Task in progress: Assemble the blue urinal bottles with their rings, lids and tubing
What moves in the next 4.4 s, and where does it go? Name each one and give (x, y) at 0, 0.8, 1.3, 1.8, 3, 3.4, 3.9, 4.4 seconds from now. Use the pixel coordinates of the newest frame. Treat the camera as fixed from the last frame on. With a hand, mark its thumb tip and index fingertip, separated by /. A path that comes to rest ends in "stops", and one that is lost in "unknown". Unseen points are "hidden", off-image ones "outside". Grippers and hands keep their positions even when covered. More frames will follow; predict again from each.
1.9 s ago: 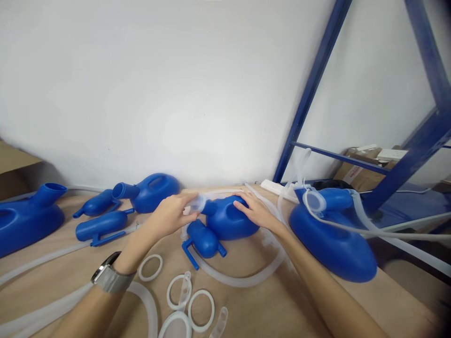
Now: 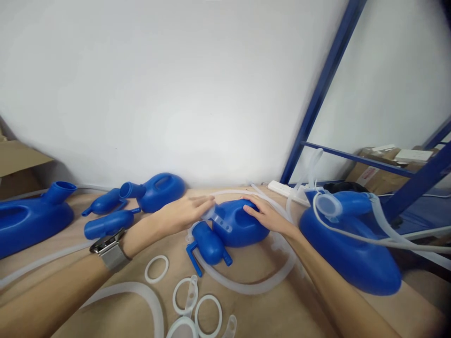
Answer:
translucent lid with strap: (210, 212) (209, 212) (211, 210) (211, 206) hidden hidden hidden (219, 188)
translucent corrugated tube: (137, 289) (135, 286) (142, 291) hidden hidden (169, 235) (156, 234) (145, 233)
left hand: (204, 216)/(217, 204) (216, 224)/(207, 199) (216, 214)/(204, 202) (212, 208)/(203, 204) (214, 209)/(216, 204) (220, 203)/(214, 203) (221, 205)/(216, 201) (164, 219)/(169, 212)
right hand: (242, 205)/(236, 198) (243, 206)/(237, 199) (243, 206)/(237, 200) (242, 206)/(237, 199) (226, 208)/(235, 210) (224, 205)/(236, 212) (223, 205)/(235, 210) (234, 193)/(243, 197)

